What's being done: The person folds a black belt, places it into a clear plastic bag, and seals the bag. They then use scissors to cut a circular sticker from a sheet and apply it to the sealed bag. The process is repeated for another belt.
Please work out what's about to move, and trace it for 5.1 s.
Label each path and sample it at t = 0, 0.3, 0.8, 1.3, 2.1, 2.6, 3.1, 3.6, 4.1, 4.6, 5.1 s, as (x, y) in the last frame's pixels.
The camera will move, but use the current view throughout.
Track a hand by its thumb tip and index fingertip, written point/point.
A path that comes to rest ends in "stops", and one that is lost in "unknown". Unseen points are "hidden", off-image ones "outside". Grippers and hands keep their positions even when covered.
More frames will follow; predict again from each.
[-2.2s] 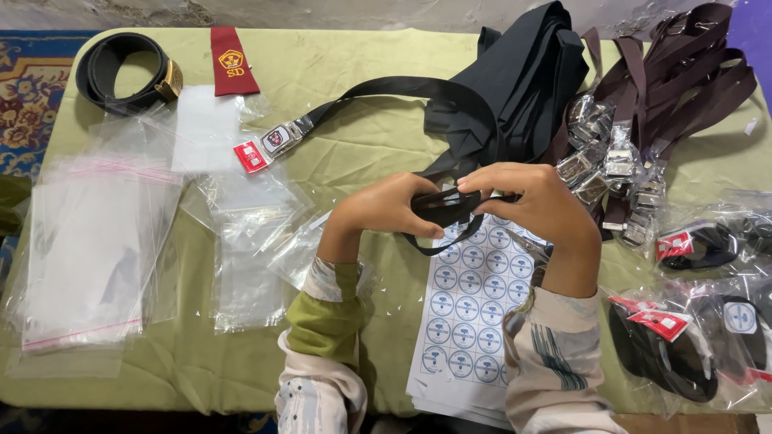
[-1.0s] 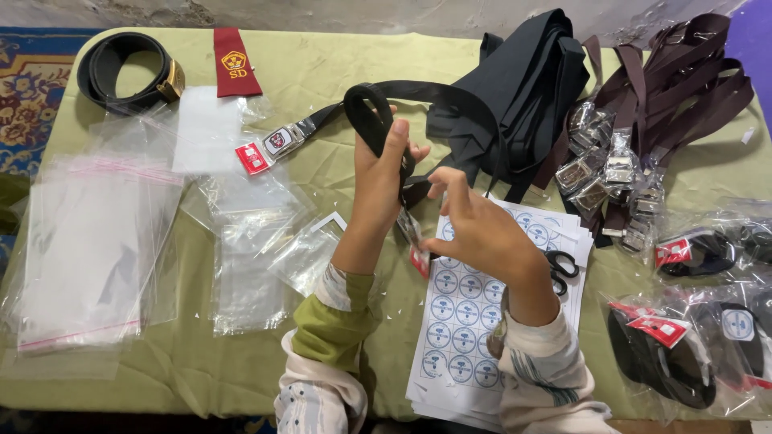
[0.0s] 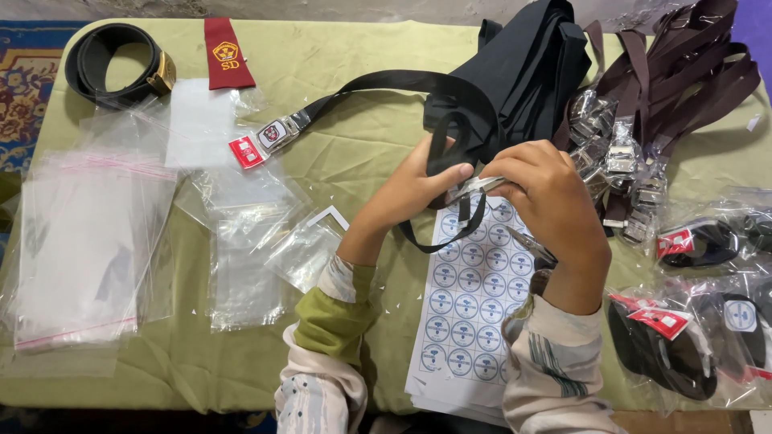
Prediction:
black belt with silver buckle and red tag: (456, 163) (463, 168) (458, 146) (440, 145) (423, 151) (419, 150) (424, 146) (429, 148) (429, 146) (428, 146) (440, 136)
large clear plastic bag: hidden hidden hidden hidden hidden hidden hidden hidden hidden (160, 163) (290, 79)
left hand: (469, 168)/(455, 141) (483, 202)/(480, 172) (452, 188)/(464, 179) (459, 192)/(428, 114) (410, 158)/(418, 142) (412, 156)/(413, 146) (410, 160)/(412, 150) (354, 122)/(359, 119) (210, 177)/(160, 175) (197, 167)/(196, 156) (350, 105)/(331, 80)
right hand: (488, 188)/(483, 174) (485, 192)/(486, 162) (459, 168)/(537, 87) (438, 161)/(450, 118) (433, 162)/(424, 145) (425, 164)/(427, 166) (426, 173)/(423, 180) (422, 169)/(421, 171) (422, 165)/(417, 169) (423, 166)/(417, 170) (450, 164)/(429, 140)

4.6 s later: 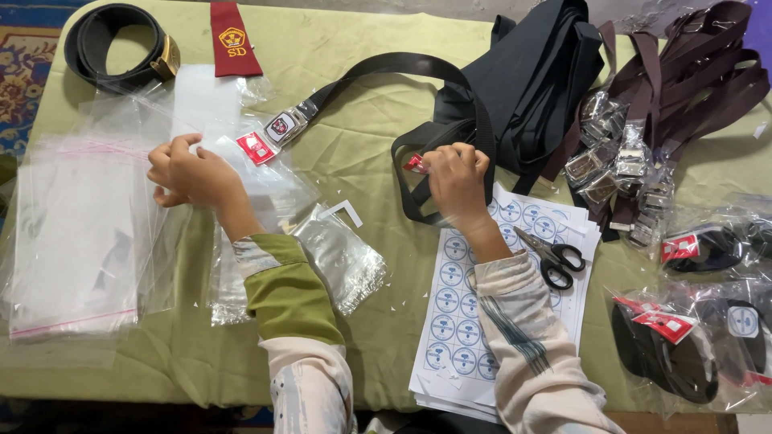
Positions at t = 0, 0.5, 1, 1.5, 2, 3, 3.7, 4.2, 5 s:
black belt with silver buckle and red tag: (439, 142) (451, 133) (461, 121) (453, 128) (457, 126) (503, 123) (483, 145) (480, 145) (472, 126)
large clear plastic bag: (163, 151) (305, 69) (418, 110) (407, 112) (401, 113) (424, 110) (436, 121) (447, 125) (429, 91)
small clear zip bag: hidden hidden (358, 142) (337, 135) stops
left hand: (200, 156)/(200, 144) (365, 98)/(346, 71) (444, 127)/(451, 122) (398, 121)/(401, 108) (406, 124)/(409, 115) (448, 145)/(422, 124) (446, 143)/(456, 117) (457, 156)/(478, 116) (480, 147)/(494, 118)
right hand: (433, 163)/(426, 166) (460, 162)/(440, 137) (454, 157)/(440, 147) (445, 160)/(426, 147) (446, 153)/(463, 127) (529, 145)/(531, 111) (511, 168)/(504, 140) (508, 174)/(504, 148) (467, 138)/(484, 116)

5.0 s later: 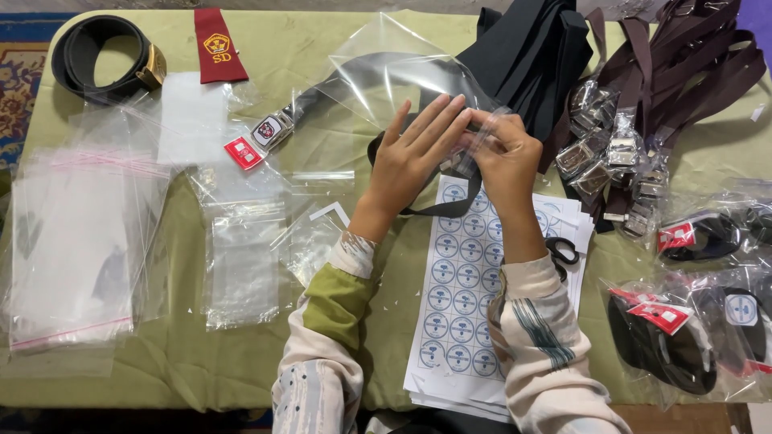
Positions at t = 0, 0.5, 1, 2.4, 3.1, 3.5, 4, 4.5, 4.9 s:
black belt with silver buckle and red tag: (456, 121) (465, 114) (444, 116) (412, 140) (400, 126) (402, 122) (422, 114) (445, 109) (426, 116)
large clear plastic bag: (410, 87) (453, 75) (408, 95) (406, 113) (403, 113) (394, 106) (411, 97) (427, 101) (414, 99)
left hand: (464, 141)/(475, 112) (458, 153)/(446, 107) (375, 113)/(409, 92) (400, 121)/(407, 91) (370, 106)/(386, 66) (373, 104)/(382, 71) (388, 109)/(385, 68) (417, 122)/(406, 75) (417, 127)/(389, 80)
right hand: (452, 133)/(468, 109) (479, 118)/(502, 101) (454, 136)/(465, 115) (417, 164)/(422, 162) (416, 165)/(409, 162) (423, 155)/(413, 155) (429, 157)/(435, 143) (450, 144)/(460, 128) (436, 160)/(431, 125)

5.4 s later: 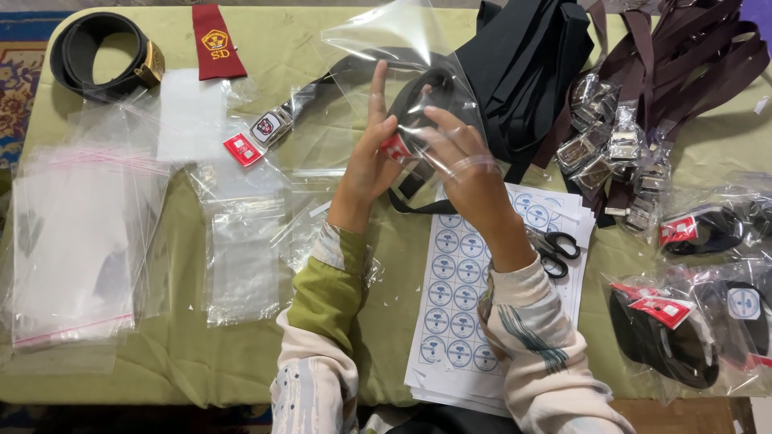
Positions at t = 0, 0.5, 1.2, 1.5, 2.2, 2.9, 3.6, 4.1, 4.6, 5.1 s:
black belt with silver buckle and red tag: (422, 111) (417, 115) (423, 115) (431, 112) (460, 104) (461, 100) (431, 107) (459, 99) (433, 106) (440, 108)
large clear plastic bag: (410, 87) (400, 93) (411, 97) (421, 95) (456, 104) (462, 110) (437, 118) (467, 117) (436, 125) (438, 131)
left hand: (400, 122)/(383, 62) (384, 119)/(371, 72) (339, 117)/(374, 85) (416, 139)/(402, 76) (461, 172)/(417, 74) (466, 169)/(431, 78) (432, 163)/(422, 63) (466, 195)/(438, 70) (382, 112)/(382, 46) (444, 154)/(387, 56)
right hand: (429, 152)/(415, 129) (428, 152)/(414, 132) (422, 153)/(414, 131) (429, 144)/(420, 120) (459, 139)/(458, 118) (451, 131)/(462, 113) (432, 149)/(428, 137) (474, 144)/(466, 129) (445, 142)/(437, 132) (444, 147)/(439, 128)

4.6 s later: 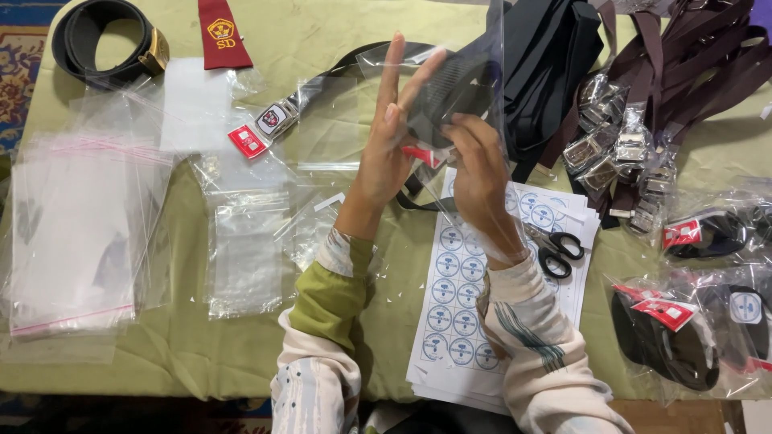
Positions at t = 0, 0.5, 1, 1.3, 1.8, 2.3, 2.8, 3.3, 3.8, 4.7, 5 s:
black belt with silver buckle and red tag: (446, 101) (455, 103) (469, 100) (469, 99) (470, 100) (452, 102) (446, 107) (423, 121) (424, 119) (470, 234) (459, 262)
large clear plastic bag: (449, 121) (451, 127) (471, 128) (467, 125) (467, 124) (455, 124) (454, 130) (436, 138) (437, 140) (482, 239) (472, 270)
left hand: (397, 105)/(397, 39) (458, 150)/(403, 48) (476, 164)/(442, 61) (459, 159)/(446, 64) (451, 142)/(453, 66) (452, 148)/(435, 60) (450, 165)/(423, 50) (372, 139)/(397, 38) (377, 129)/(403, 44) (418, 230)/(440, 175) (410, 259)/(415, 230)
right hand: (456, 139)/(449, 128) (456, 144)/(452, 124) (474, 144)/(473, 123) (436, 150)/(465, 122) (446, 152)/(465, 131) (453, 152)/(453, 137) (447, 158)/(443, 149) (408, 201)/(423, 161) (434, 158)/(426, 149) (499, 261)/(479, 257) (489, 290)/(468, 290)

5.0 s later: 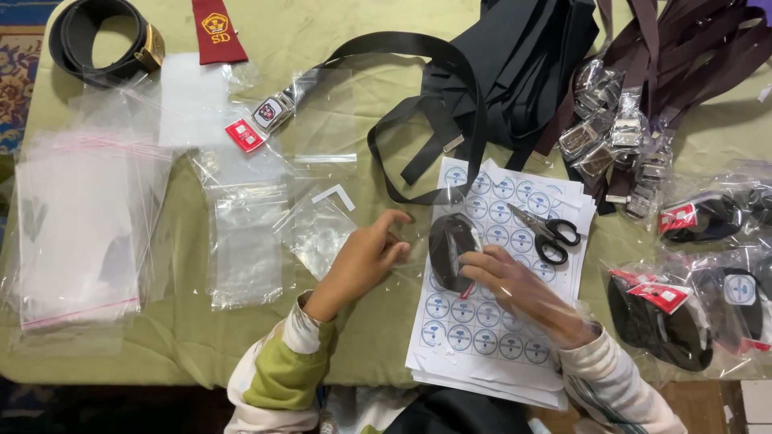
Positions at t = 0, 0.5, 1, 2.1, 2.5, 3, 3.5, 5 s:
black belt with silver buckle and red tag: (455, 252) (448, 278) (435, 265) (431, 259) (431, 265) (427, 260) (431, 260) (440, 250)
large clear plastic bag: (468, 259) (467, 286) (452, 283) (448, 277) (450, 283) (446, 284) (448, 285) (454, 286)
left hand: (407, 250)/(411, 221) (424, 329)/(461, 267) (486, 333)/(509, 313) (396, 280)/(386, 240) (386, 279)/(386, 273) (429, 315)/(414, 295) (413, 308)/(402, 300) (502, 377)/(492, 388)
right hand: (485, 278)/(464, 279) (462, 311)/(453, 294) (443, 294)/(427, 275) (458, 284)/(437, 271) (452, 283)/(441, 284) (450, 295)/(435, 267) (460, 319)/(450, 312) (457, 293)/(420, 272)

